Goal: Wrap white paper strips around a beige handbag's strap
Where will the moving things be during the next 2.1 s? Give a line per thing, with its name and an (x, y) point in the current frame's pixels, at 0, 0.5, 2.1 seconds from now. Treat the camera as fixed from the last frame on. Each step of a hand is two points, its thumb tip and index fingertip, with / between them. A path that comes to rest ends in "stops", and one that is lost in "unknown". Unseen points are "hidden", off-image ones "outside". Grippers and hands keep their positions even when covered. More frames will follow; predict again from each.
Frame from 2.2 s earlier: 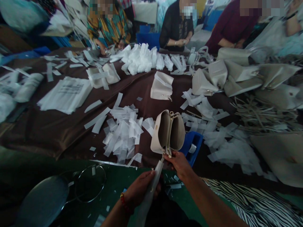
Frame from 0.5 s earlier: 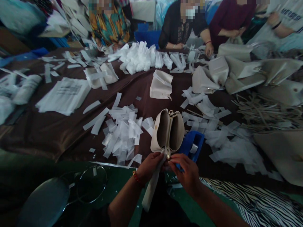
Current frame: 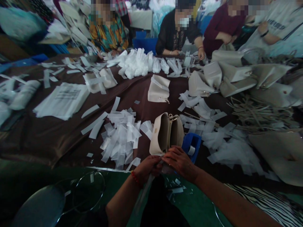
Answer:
white paper strip: (148, 183) hidden (160, 176)
left hand: (164, 158)/(161, 162) (159, 165)/(164, 159) (164, 162)/(162, 163)
right hand: (166, 163)/(162, 159) (162, 157)/(164, 159) (180, 181)/(179, 187)

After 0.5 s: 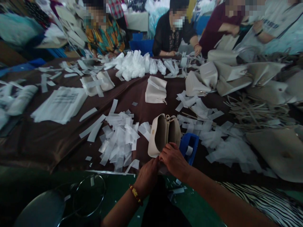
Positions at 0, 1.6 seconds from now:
right hand: (160, 158)/(162, 161) (178, 182)/(178, 188)

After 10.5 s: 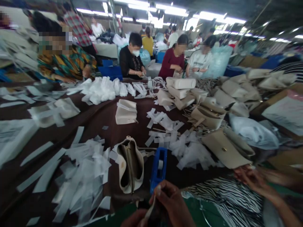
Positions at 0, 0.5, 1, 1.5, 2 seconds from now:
white paper strip: (151, 207) (145, 204) (140, 202) (118, 204) hidden
right hand: (155, 189)/(153, 194) (146, 204)/(146, 206) (140, 204)/(141, 209) (130, 194)/(129, 187) (130, 183)/(130, 186)

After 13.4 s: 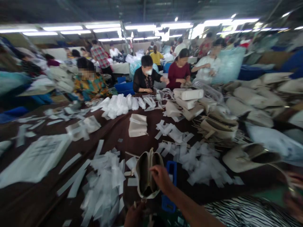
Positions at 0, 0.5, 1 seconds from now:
open beige handbag: (150, 174) (148, 167) (151, 174)
right hand: (174, 166)/(170, 169) (290, 188)/(277, 193) (146, 201)/(146, 200)

